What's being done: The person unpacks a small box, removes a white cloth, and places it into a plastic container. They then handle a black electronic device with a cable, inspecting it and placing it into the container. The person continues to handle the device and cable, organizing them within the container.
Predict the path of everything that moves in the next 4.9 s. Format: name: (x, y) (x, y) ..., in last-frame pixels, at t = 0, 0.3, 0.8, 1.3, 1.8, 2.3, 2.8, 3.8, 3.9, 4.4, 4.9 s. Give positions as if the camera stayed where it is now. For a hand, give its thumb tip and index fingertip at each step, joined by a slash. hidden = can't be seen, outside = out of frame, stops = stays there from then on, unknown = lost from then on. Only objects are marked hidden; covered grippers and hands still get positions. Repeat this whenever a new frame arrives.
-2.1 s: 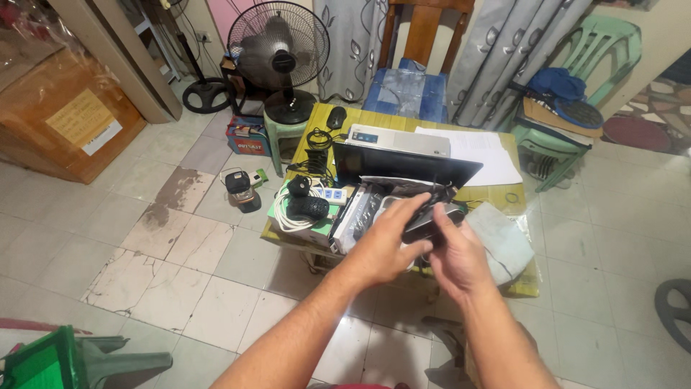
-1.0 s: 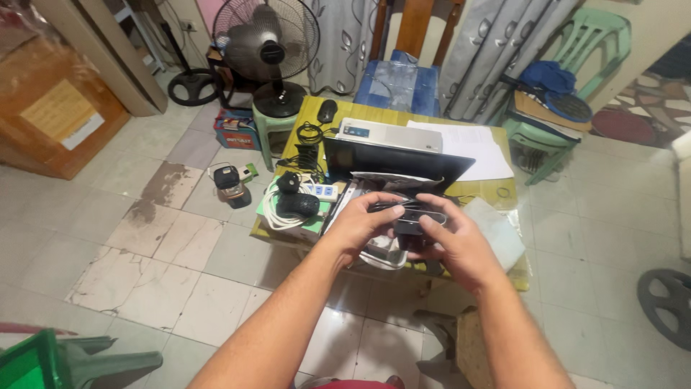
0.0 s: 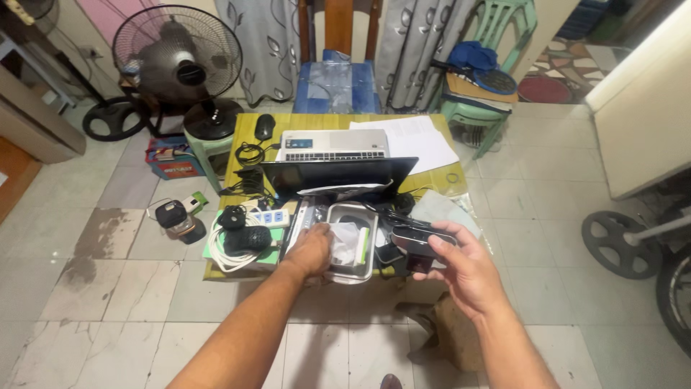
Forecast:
black webcam with bundled cable: (419, 241) (426, 241) (407, 231) (379, 229) (381, 230) (382, 230) (372, 224) (396, 210) (392, 211) (364, 207) (358, 217)
white cloth-like wrapping pouch: (343, 242) (340, 210) (324, 188) (295, 224) (304, 224) (317, 224) (324, 236) (369, 228) (368, 225) (337, 220) (336, 221)
left hand: (329, 248)/(331, 239) (319, 211)/(324, 203) (310, 200)/(315, 193) (291, 202)/(287, 197) (306, 204)/(305, 182) (327, 231)/(341, 187) (336, 249)/(354, 206) (365, 248)/(364, 242) (369, 238)/(367, 235) (344, 204)/(353, 181) (343, 207)/(351, 197)
right hand: (436, 239)/(432, 226) (444, 238)/(438, 227) (431, 227)/(419, 214) (400, 222)/(389, 210) (403, 222)/(390, 208) (382, 227)/(384, 210) (395, 209)/(383, 207) (387, 223)/(409, 196) (381, 226)/(405, 197) (392, 226)/(388, 195) (377, 206)/(379, 200)

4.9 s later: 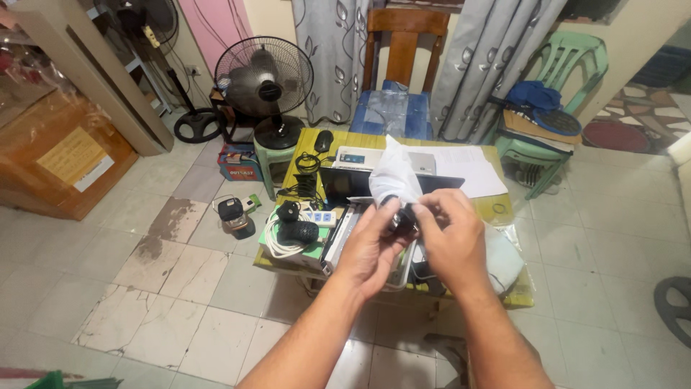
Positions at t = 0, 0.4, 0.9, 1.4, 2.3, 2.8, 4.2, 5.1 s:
black webcam with bundled cable: (402, 215) (396, 216) (400, 221) (428, 210) hidden hidden hidden hidden
white cloth-like wrapping pouch: (394, 176) (391, 177) (394, 182) (409, 186) (397, 194) (383, 205) (390, 198) (393, 208)
left hand: (390, 204)/(397, 199) (384, 203)/(389, 199) (383, 204)/(382, 187) (407, 216)/(407, 205) (381, 190)/(407, 189) (384, 203)/(400, 201) (389, 212)/(392, 209) (389, 212)/(393, 199)
right hand: (420, 207)/(423, 202) (414, 218)/(417, 211) (403, 232)/(408, 222) (427, 218)/(443, 198) (427, 214)/(422, 197) (411, 236)/(416, 227) (420, 219)/(431, 211) (423, 219)/(422, 220)

